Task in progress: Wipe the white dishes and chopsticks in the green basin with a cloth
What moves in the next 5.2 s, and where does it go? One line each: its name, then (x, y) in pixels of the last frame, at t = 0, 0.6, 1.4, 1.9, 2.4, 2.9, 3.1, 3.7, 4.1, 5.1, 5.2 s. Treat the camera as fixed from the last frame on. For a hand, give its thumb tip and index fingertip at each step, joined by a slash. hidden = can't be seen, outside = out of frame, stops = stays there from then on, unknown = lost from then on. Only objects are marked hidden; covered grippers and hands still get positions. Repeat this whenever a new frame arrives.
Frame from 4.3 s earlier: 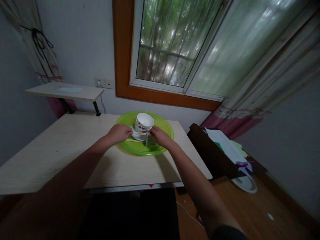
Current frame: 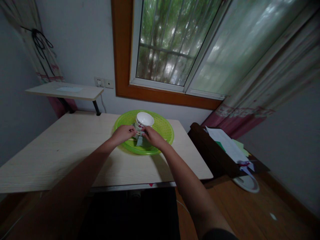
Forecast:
grey-blue cloth: (139, 139) (139, 141) (138, 134) (138, 137) (133, 134) (138, 135) (139, 135) (143, 134) (143, 134) (137, 134) (137, 134)
bunch of wooden chopsticks: (146, 134) (144, 135) (140, 130) (140, 130) (139, 128) (138, 128) (138, 128) (133, 128) (133, 128) (141, 128) (141, 128)
left hand: (136, 132)/(136, 134) (138, 136)/(139, 135) (132, 129)/(134, 128) (143, 133)/(143, 131) (135, 129)/(136, 129) (143, 129)/(144, 129) (141, 130)/(142, 129) (141, 129)/(141, 128) (141, 129)/(142, 128) (137, 129)/(139, 129) (137, 128)/(139, 128)
right hand: (143, 135)/(141, 132) (140, 137)/(141, 134) (145, 134)/(143, 131) (144, 135)/(141, 130) (146, 130)/(146, 131) (148, 130)/(146, 131) (148, 130)/(145, 131) (148, 130)/(145, 131) (149, 131)/(147, 132) (150, 129)/(148, 129) (150, 129)/(148, 129)

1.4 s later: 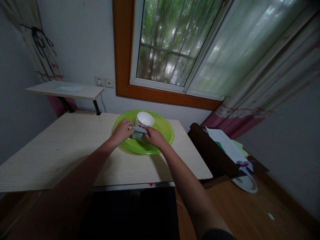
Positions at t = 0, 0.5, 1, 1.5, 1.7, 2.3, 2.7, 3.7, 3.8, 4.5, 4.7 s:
bunch of wooden chopsticks: (140, 130) (141, 130) (139, 128) (138, 128) (138, 128) (134, 127) (134, 127) (141, 127) stops
left hand: (132, 128)/(135, 127) (143, 132)/(144, 131) (135, 129)/(136, 129) (143, 129)/(144, 128) (142, 130)/(142, 129) (141, 129)/(142, 128) (141, 129)/(142, 127) (138, 128)/(139, 128) stops
right hand: (145, 134)/(143, 131) (144, 135)/(141, 129) (147, 130)/(146, 130) (148, 129)/(146, 130) stops

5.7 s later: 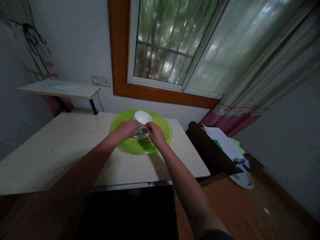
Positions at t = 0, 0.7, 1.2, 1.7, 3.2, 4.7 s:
grey-blue cloth: (139, 131) (140, 131) (139, 132) (139, 133) (141, 134) (132, 136)
bunch of wooden chopsticks: (141, 127) (141, 127) (141, 127) (143, 127) (145, 125) (148, 123)
left hand: (136, 131)/(138, 128) (136, 131)/(139, 128) (141, 130)/(141, 129) (138, 131)/(138, 130) (143, 127)/(144, 127) (135, 127)/(135, 127)
right hand: (146, 128)/(144, 127) (146, 129)/(144, 127) (146, 129)/(143, 128) (154, 122)/(153, 120) (152, 122)/(154, 119) (165, 118)/(167, 117)

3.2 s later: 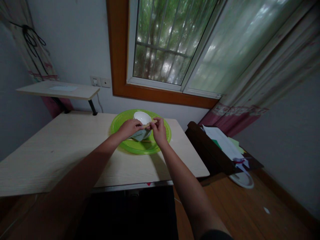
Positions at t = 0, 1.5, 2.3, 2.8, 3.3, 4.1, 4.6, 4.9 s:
grey-blue cloth: (141, 135) (131, 136) (130, 136) (135, 138) (138, 139) (140, 134) (145, 132) (148, 133)
bunch of wooden chopsticks: (145, 126) (147, 124) (148, 120) (148, 121) (147, 120) (141, 126) (138, 127) (134, 127)
left hand: (142, 127)/(143, 128) (134, 127)/(134, 128) (132, 126)/(133, 127) (133, 126)/(134, 127) (133, 125)/(133, 127) (136, 130)/(136, 132) (129, 127)/(129, 128) (123, 126)/(123, 127)
right hand: (152, 122)/(153, 120) (164, 119)/(166, 117) (136, 138)/(131, 129) (139, 135)/(136, 134) (141, 135)/(139, 134) (145, 130)/(142, 127) (146, 130)/(145, 129) (149, 130)/(147, 128)

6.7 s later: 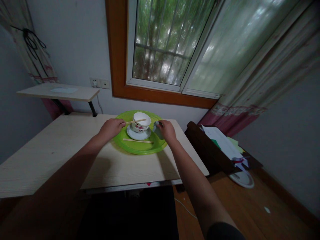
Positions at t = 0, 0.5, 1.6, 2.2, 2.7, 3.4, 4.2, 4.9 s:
grey-blue cloth: (158, 131) (153, 137) (153, 139) (153, 139) (154, 138) (150, 139) (148, 139) (152, 138)
bunch of wooden chopsticks: (130, 123) (142, 124) (142, 128) (145, 126) (145, 127) (139, 132) (137, 138) (137, 141)
left hand: (125, 124)/(125, 126) (139, 128)/(138, 129) (138, 133)/(139, 134) (137, 131)/(138, 133) (133, 125)/(134, 123) (130, 127)/(132, 124) (128, 137)/(127, 135) (128, 131)/(130, 131)
right hand: (158, 125)/(157, 123) (146, 124)/(144, 124) (144, 128)/(144, 128) (144, 127)/(143, 125) (144, 128)/(143, 126) (143, 134)/(136, 131) (143, 138)/(141, 138) (138, 141)/(139, 140)

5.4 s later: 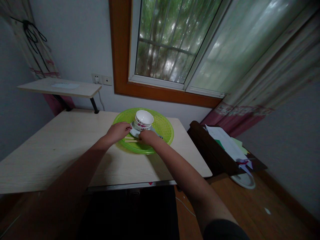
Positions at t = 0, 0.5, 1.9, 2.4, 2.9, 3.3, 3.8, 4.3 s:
grey-blue cloth: (158, 136) (158, 135) (154, 132) (154, 132) (151, 128) (149, 128) (149, 126) (152, 123)
left hand: (129, 129)/(132, 130) (129, 130)/(131, 130) (131, 137)/(132, 136) (123, 124)/(123, 117) (119, 127)/(117, 116) (132, 127)/(137, 115) (134, 126)/(138, 116) (129, 118)/(132, 112)
right hand: (140, 141)/(140, 139) (139, 142)/(140, 139) (155, 138)/(154, 136) (156, 134)/(157, 133) (154, 126)/(156, 125) (151, 128)/(150, 125) (152, 126)/(151, 123) (154, 123)/(153, 121)

